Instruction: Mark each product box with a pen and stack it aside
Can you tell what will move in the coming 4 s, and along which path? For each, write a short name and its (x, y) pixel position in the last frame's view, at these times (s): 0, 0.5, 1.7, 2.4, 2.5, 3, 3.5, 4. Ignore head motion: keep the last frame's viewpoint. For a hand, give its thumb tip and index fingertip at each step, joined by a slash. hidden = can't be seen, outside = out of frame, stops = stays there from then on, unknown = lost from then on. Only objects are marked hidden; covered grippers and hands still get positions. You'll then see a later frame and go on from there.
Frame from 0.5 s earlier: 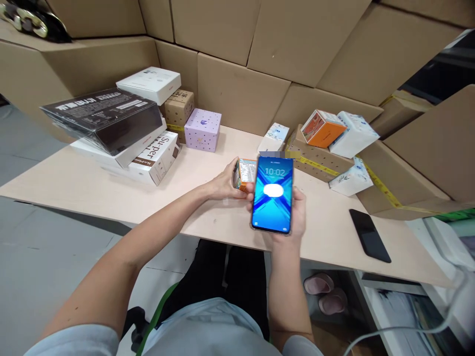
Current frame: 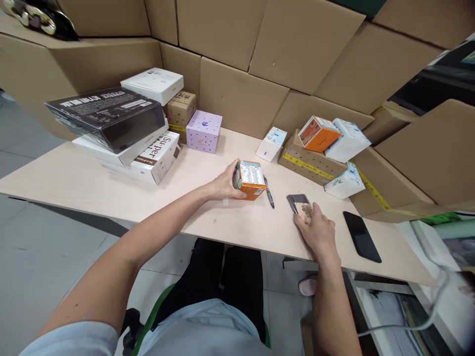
smartphone in clear case: (303, 210) (313, 221) stops
small orange and teal box: (249, 179) (249, 174) (286, 127) stops
purple patterned box: (203, 132) (203, 132) (203, 125) (235, 171) (239, 175) (241, 175) (242, 179) (242, 179)
left hand: (246, 197)/(240, 157) (254, 194)/(237, 153) (239, 183)/(241, 170) (204, 150)/(207, 147) (212, 153)/(214, 152) (212, 147)/(217, 156) (219, 153)/(220, 161) (219, 155)/(220, 161)
right hand: (297, 214)/(311, 205) (245, 191)/(256, 169) (180, 130)/(197, 125) (247, 190)/(246, 171) (257, 193)/(259, 165) (259, 182)/(261, 164) (271, 162)/(252, 172) (279, 179)/(270, 161)

